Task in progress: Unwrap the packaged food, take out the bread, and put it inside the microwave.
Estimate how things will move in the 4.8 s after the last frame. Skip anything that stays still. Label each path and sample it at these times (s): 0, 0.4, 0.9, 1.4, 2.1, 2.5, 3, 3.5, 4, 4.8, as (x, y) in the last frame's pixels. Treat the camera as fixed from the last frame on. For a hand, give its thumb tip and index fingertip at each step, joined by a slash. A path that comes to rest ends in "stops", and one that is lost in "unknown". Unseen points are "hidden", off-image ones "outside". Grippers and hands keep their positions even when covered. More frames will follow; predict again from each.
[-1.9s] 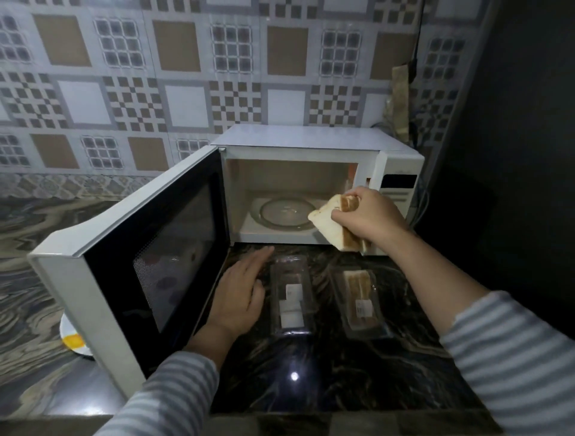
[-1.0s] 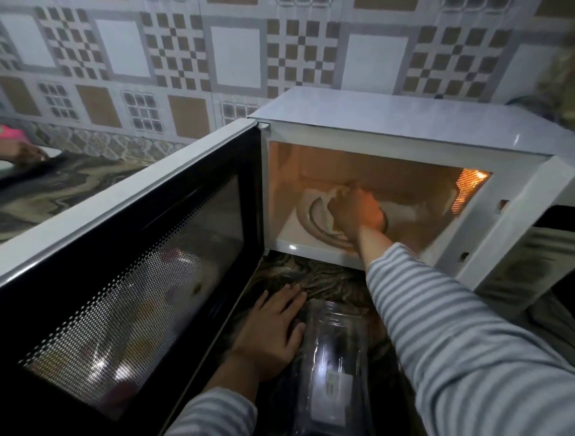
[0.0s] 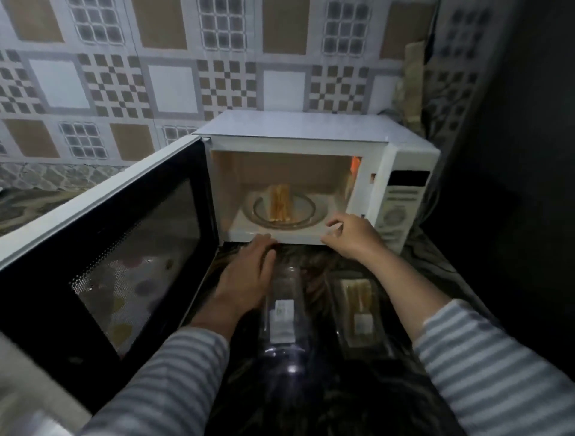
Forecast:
triangular sandwich: (358, 306) (358, 306) (358, 306) (358, 306) (358, 306) (363, 302) (390, 308) (457, 289) (356, 214) (306, 203)
clear plastic sandwich container: (359, 315) (359, 315) (384, 307) (384, 303) (391, 293) (385, 269) (382, 279) (388, 304) stops
left hand: (274, 251)/(275, 237) (364, 352)/(358, 274) (399, 353)/(381, 270) (401, 344)/(385, 267) (419, 291)/(394, 242) (422, 256)/(392, 231) (417, 254)/(391, 231) (431, 340)/(398, 276) (291, 235)/(282, 228) (260, 274)/(260, 257)
right hand: (322, 234)/(325, 224) (376, 335)/(370, 321) (401, 345)/(399, 344) (404, 334)/(398, 339) (425, 311)/(421, 295) (369, 276)/(389, 255) (400, 282)/(404, 274) (469, 262)/(470, 257) (352, 188)/(358, 193) (294, 184)/(302, 184)

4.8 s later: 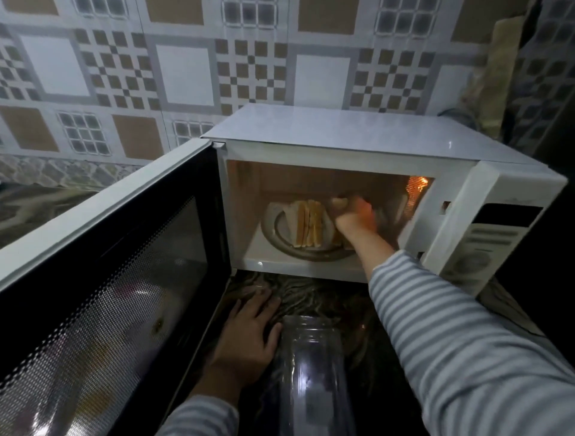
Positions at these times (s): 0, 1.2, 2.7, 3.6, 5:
clear plastic sandwich container: (314, 378) (315, 395) (319, 406) stops
clear plastic sandwich container: (459, 388) (459, 388) (462, 388) (434, 382) (442, 399)
left hand: (281, 323)/(281, 295) (300, 397)/(281, 369) (459, 404)/(428, 371) outside/(416, 393) (428, 410)/(400, 378)
right hand: (328, 202)/(337, 201) (326, 413)/(342, 375) (523, 413)/(520, 378) outside/(471, 410) (474, 410)/(488, 371)

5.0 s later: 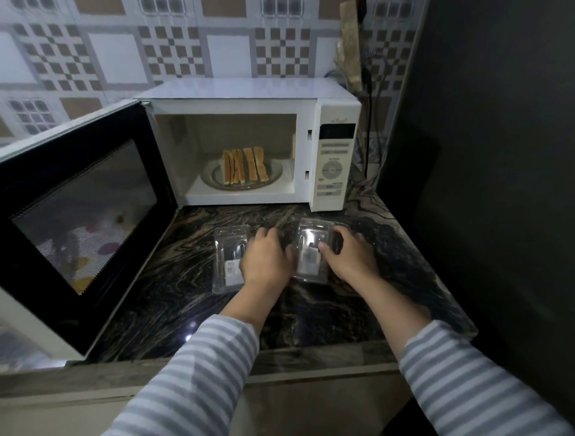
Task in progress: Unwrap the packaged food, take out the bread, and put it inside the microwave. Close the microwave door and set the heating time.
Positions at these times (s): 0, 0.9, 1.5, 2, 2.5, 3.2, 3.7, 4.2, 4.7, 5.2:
clear plastic sandwich container: (232, 259) (229, 192) (206, 47) (211, 69) stops
clear plastic sandwich container: (314, 251) (313, 191) (283, 49) (266, 74) (266, 68) stops
microwave door: (79, 218) (79, 218) (79, 218) (79, 218) (79, 218) (79, 218) (79, 218) (178, 200) (206, 193) (224, 179)
left hand: (289, 242)/(278, 233) (254, 196)/(224, 154) (229, 49)/outside (230, 68)/(204, 32) (219, 66)/(197, 42) (154, 334)/(139, 300) outside outside (174, 259)/(115, 168) (307, 184)/(260, 122)
right hand: (319, 242)/(335, 227) (290, 197)/(314, 155) (263, 44)/outside (247, 67)/(266, 35) (248, 82)/(267, 57) (185, 338)/(205, 307) outside outside (129, 216)/(142, 149) (291, 160)/(301, 105)

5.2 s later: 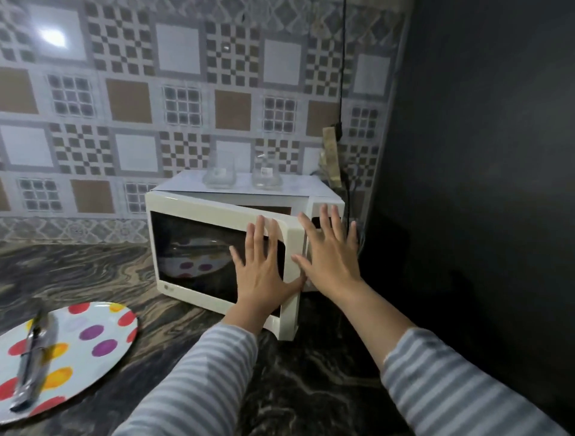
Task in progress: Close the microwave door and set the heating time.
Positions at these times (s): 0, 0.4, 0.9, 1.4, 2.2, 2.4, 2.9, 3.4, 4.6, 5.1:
microwave door: (220, 258) (221, 250) (219, 247) (222, 244) (229, 241) stops
left hand: (306, 271)/(268, 219) (316, 247)/(281, 207) (314, 245)/(283, 206) (312, 241)/(282, 204) (309, 316)/(287, 293) stops
right hand: (293, 250)/(302, 208) (303, 228)/(310, 195) (299, 223)/(310, 186) (300, 219)/(307, 186) (312, 288)/(320, 263) (312, 289)/(320, 264) (312, 289)/(321, 264) (314, 276)/(322, 250) (315, 314)/(317, 300) (315, 315)/(317, 300)

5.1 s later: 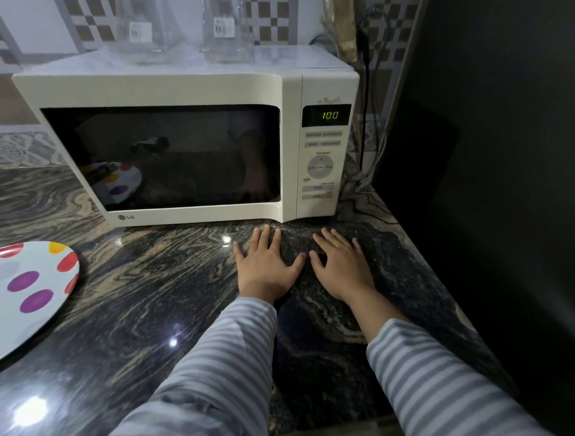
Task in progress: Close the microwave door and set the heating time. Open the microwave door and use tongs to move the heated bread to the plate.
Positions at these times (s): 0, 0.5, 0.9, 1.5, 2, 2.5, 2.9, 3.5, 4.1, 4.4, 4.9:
microwave door: (168, 154) (168, 154) (168, 154) (168, 154) (168, 154) (168, 154) (171, 152) (168, 156) (168, 161) (150, 174) (29, 235)
left hand: (302, 250)/(277, 224) (302, 251)/(276, 224) (302, 250)/(276, 224) (302, 250)/(276, 223) (302, 250)/(277, 223) (301, 200)/(272, 147) (301, 164)/(276, 98) (290, 172)/(280, 105) (219, 119)/(198, 61) (202, 144)/(181, 67) (70, 237)/(45, 134)
right hand: (311, 249)/(316, 229) (311, 249)/(316, 229) (311, 250)/(315, 230) (313, 216)/(320, 184) (311, 216)/(319, 181) (322, 179)/(330, 123) (311, 137)/(312, 60) (313, 142)/(312, 67) (267, 107)/(272, 63) (253, 129)/(262, 70) (54, 213)/(83, 117)

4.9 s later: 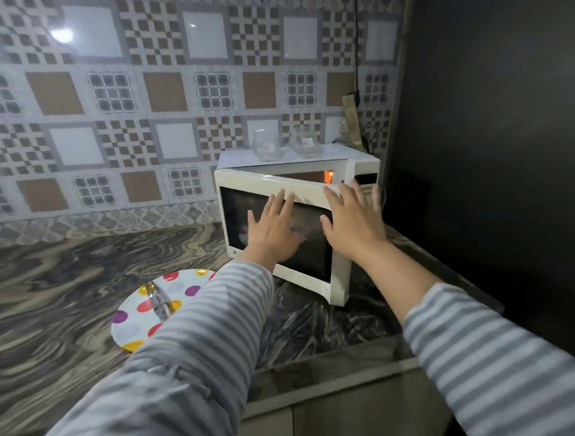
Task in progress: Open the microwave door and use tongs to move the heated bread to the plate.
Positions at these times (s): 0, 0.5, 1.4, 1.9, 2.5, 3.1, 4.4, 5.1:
microwave door: (277, 232) (241, 253) stops
polka-dot plate: (166, 307) (166, 307) (172, 312) (120, 407) outside (391, 394) (337, 272) (342, 271)
metal tongs: (159, 301) (159, 301) (156, 313) (99, 421) outside (392, 401) (334, 271) (331, 270)
left hand: (297, 230)/(290, 190) (161, 320)/(153, 298) (130, 342)/(125, 339) outside outside outside/(324, 421) (327, 290)/(305, 280) (315, 273)/(312, 249)
right hand: (322, 210)/(328, 181) (201, 301)/(202, 275) (201, 324)/(206, 301) (193, 434)/(188, 377) outside outside/(473, 378) (373, 277)/(369, 263) (328, 266)/(336, 262)

